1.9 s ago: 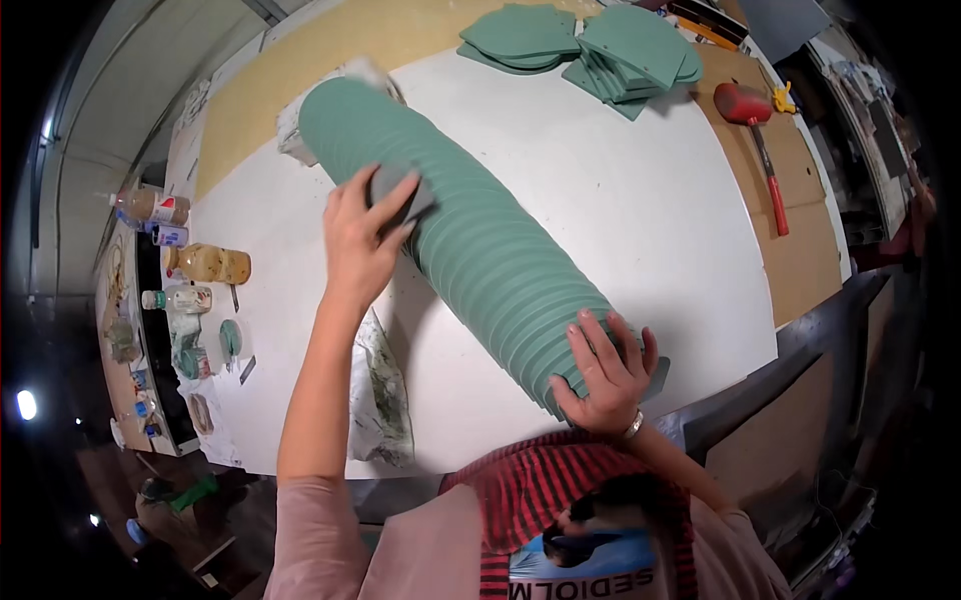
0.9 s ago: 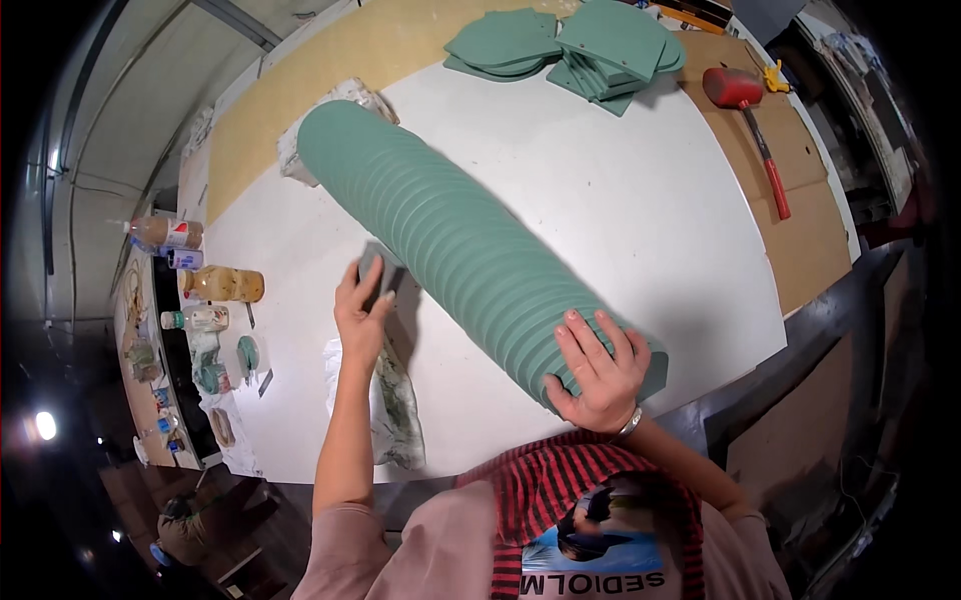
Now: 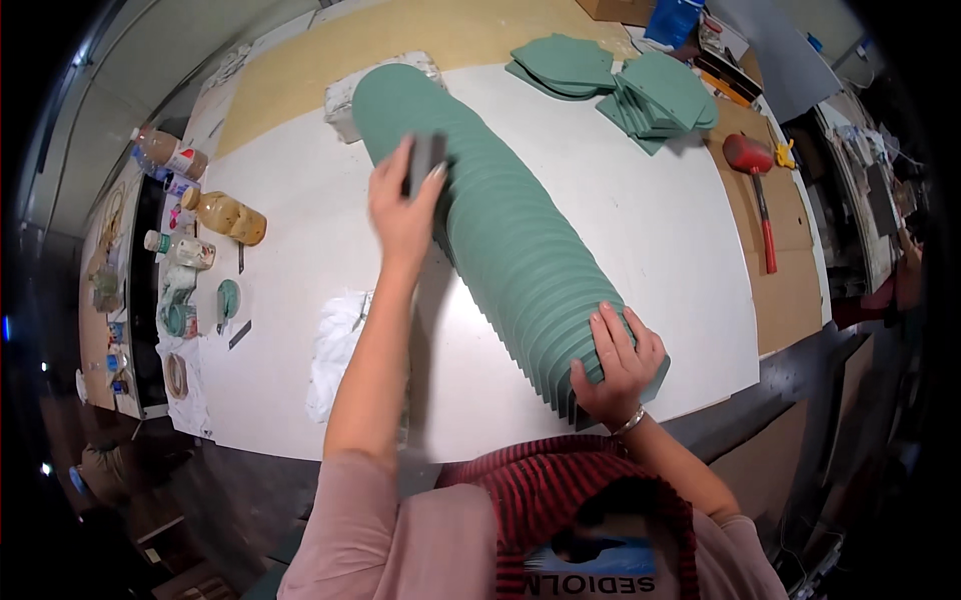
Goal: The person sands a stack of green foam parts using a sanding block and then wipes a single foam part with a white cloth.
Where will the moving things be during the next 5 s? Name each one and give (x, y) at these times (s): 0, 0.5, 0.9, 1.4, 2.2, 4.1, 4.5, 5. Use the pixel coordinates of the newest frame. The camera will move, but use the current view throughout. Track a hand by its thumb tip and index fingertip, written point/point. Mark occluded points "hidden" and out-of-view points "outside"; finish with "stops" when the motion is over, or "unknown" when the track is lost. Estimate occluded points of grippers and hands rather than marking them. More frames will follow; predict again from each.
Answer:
dark gray sanding block: (426, 159) (439, 117) (438, 118) (392, 179) (371, 177) (351, 113) (347, 120) (354, 163)
left hand: (438, 172)/(408, 138) (453, 140)/(418, 112) (446, 132)/(419, 104) (390, 202)/(389, 158) (377, 180)/(360, 162) (355, 108)/(344, 94) (359, 128)/(350, 111) (366, 172)/(360, 149)
right hand: (582, 357)/(597, 316) (583, 355)/(596, 314) (586, 360)/(598, 319) (591, 362)/(601, 322) (581, 370)/(593, 330) (583, 374)/(603, 336) (582, 365)/(602, 335) (588, 375)/(606, 333)

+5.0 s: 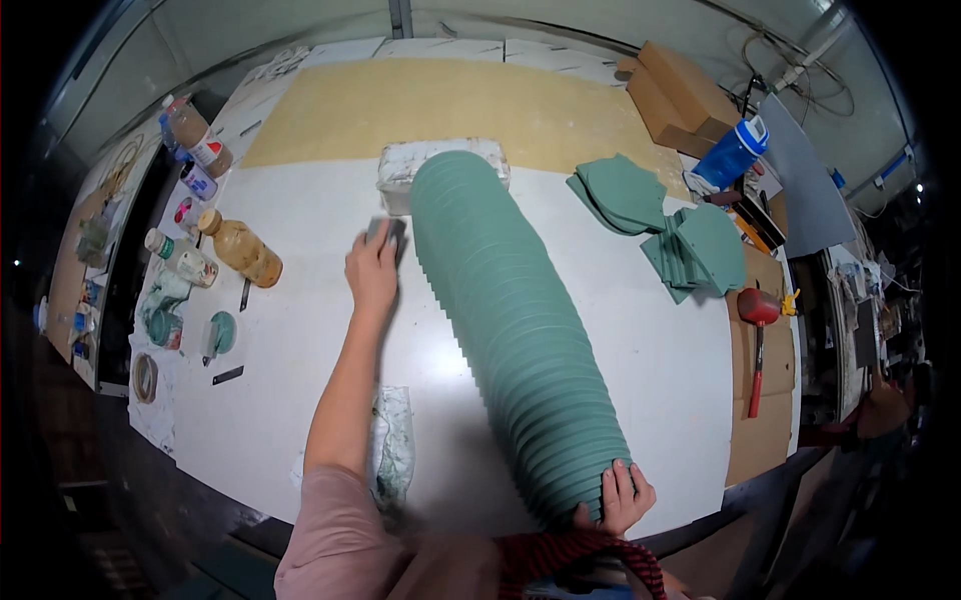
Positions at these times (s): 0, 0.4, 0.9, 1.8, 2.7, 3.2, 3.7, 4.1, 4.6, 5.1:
dark gray sanding block: (386, 234) (417, 235) (436, 250) (423, 297) (460, 355) (461, 386) (490, 401) (495, 439) (484, 465) (533, 480)
left hand: (396, 248)/(395, 220) (416, 256)/(419, 228) (443, 278)/(448, 244) (427, 319)/(439, 291) (459, 384)/(472, 360) (460, 413)/(471, 385) (484, 432)/(493, 401) (495, 463)/(505, 437) (480, 490)/(504, 469) (520, 503)/(545, 477)
right hand: (578, 499)/(603, 468) (588, 499)/(617, 468) (591, 497)/(620, 463) (592, 490)/(620, 455) (592, 488)/(618, 455) (589, 484)/(615, 453) (586, 480)/(607, 452) (582, 478)/(603, 450) (578, 480)/(603, 452) (599, 494)/(636, 432)

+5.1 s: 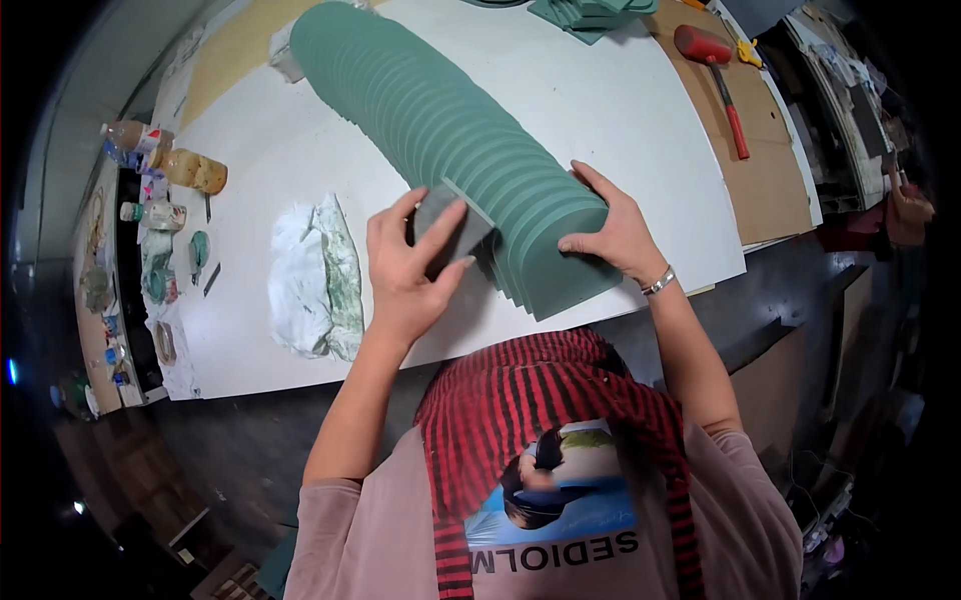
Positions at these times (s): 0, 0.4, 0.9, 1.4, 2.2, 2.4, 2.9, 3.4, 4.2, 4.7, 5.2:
dark gray sanding block: (453, 222) (509, 182) (522, 151) (488, 113) (435, 155) (447, 240) (424, 196) (402, 202) (393, 154) (552, 169) (498, 174)
left hand: (459, 262)/(457, 209) (477, 230)/(493, 181) (480, 201)/(498, 154) (451, 155)/(454, 107) (442, 185)/(398, 134) (464, 265)/(430, 222) (439, 221)/(405, 189) (397, 215)/(364, 204) (394, 180)/(360, 158) (470, 199)/(441, 159) (475, 217)/(448, 181)
right hand: (561, 241)/(582, 164) (558, 242)/(568, 183) (543, 246)/(553, 182) (549, 245)/(558, 183) (551, 244)/(561, 181) (558, 248)/(569, 182) (557, 249)/(566, 181) (557, 263)/(553, 180) (553, 271)/(552, 184) (550, 265)/(548, 181) (555, 276)/(558, 198)

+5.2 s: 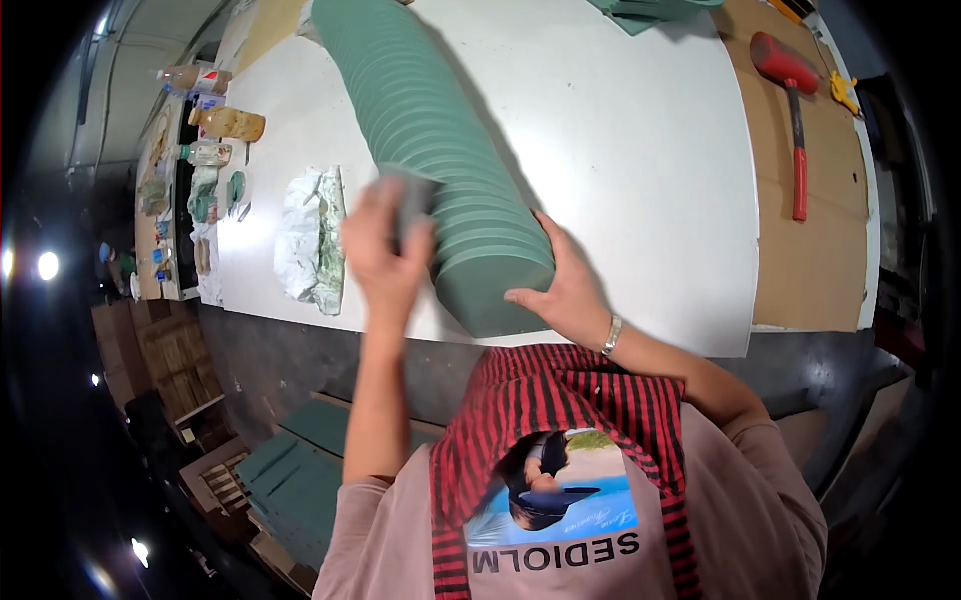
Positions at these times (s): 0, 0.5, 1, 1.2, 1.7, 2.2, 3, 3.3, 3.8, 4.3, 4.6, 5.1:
dark gray sanding block: (411, 202) (437, 217) (390, 226) (427, 241) (412, 266) (389, 172) (286, 184) (263, 213) stops
small sponge with green-coated face: (230, 195) (230, 195) (230, 195) (230, 195) (230, 195) (230, 195) (230, 195) (230, 195) (230, 195) (240, 187) (304, 263) (290, 258)
left hand: (423, 224)/(397, 188) (450, 237)/(413, 197) (399, 233)/(374, 215) (437, 259)/(399, 233) (411, 271)/(401, 251) (399, 186)/(374, 163) (304, 189)/(275, 179) (283, 188)/(271, 180) (241, 182)/(236, 177) (235, 200)/(238, 187) (290, 264)/(305, 257) (270, 255)/(281, 251)
right hand: (508, 295)/(541, 212) (505, 300)/(542, 215) (507, 305)/(543, 215) (511, 298)/(545, 212) (515, 300)/(545, 214) (520, 290)/(548, 211) (549, 280)/(573, 218) (620, 315)/(652, 284) (567, 296)/(645, 284) (570, 323)/(634, 309) (360, 304)/(362, 267) (297, 274)/(304, 252)

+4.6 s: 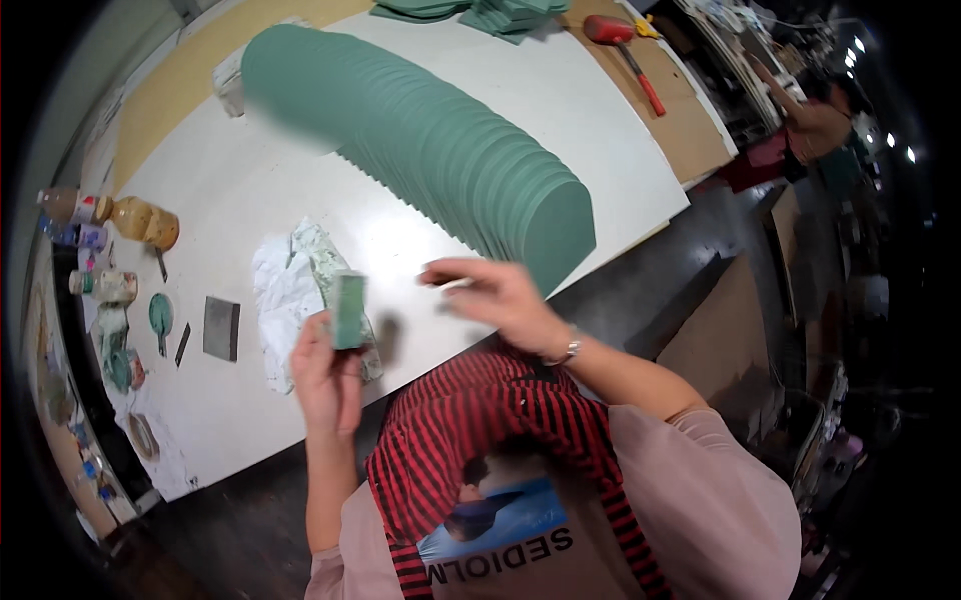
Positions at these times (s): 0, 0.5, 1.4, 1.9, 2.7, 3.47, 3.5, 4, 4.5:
small sponge with green-coated face: (348, 309) (320, 315) (189, 377) (160, 396) (164, 401) (134, 374) (132, 373) (116, 369) (114, 367)
left hand: (322, 326)/(336, 311) (259, 357)/(270, 349) (120, 387)/(120, 387) (114, 379)/(114, 379) (112, 377)/(111, 377) (122, 375)/(122, 375) (121, 377)/(122, 378) (132, 397)/(133, 397) (136, 391)/(138, 391)
right hand: (454, 304)/(431, 271) (343, 327)/(328, 308) (207, 376)/(205, 372) (179, 392)/(175, 389) (181, 397)/(181, 397) (149, 367)/(153, 366) (145, 364)/(150, 362) (126, 349)/(132, 363) (124, 348)/(128, 362)

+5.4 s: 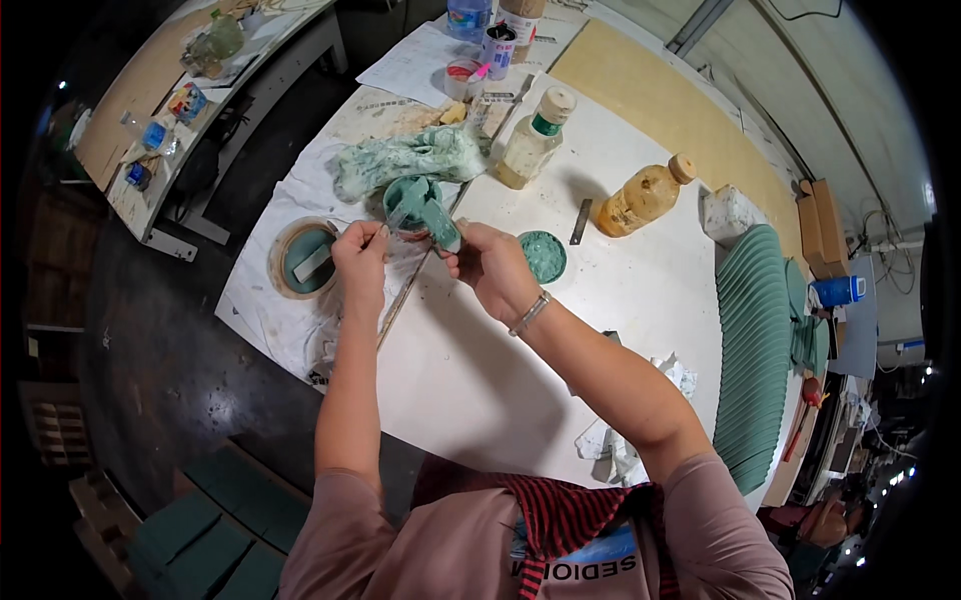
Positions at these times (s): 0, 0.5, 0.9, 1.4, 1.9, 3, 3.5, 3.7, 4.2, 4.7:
small sponge with green-coated face: (440, 225) (475, 243) (493, 282) (484, 286) (400, 196) (660, 355) (751, 466) (764, 466) stops
left hand: (386, 230)/(387, 232) (376, 226)/(371, 225) (477, 293)/(493, 269) (472, 296)/(491, 286) (408, 208)/(390, 206) (661, 349)/(664, 346) (743, 474)/(755, 463) (759, 466)/(772, 461) (769, 461)/(775, 458) (768, 464)/(775, 459)
right hand: (461, 227)/(446, 236) (497, 254)/(475, 252) (519, 287)/(500, 288) (582, 366)/(565, 373) (663, 487)/(647, 479) (714, 511)/(736, 500) (720, 491)/(735, 459) stops

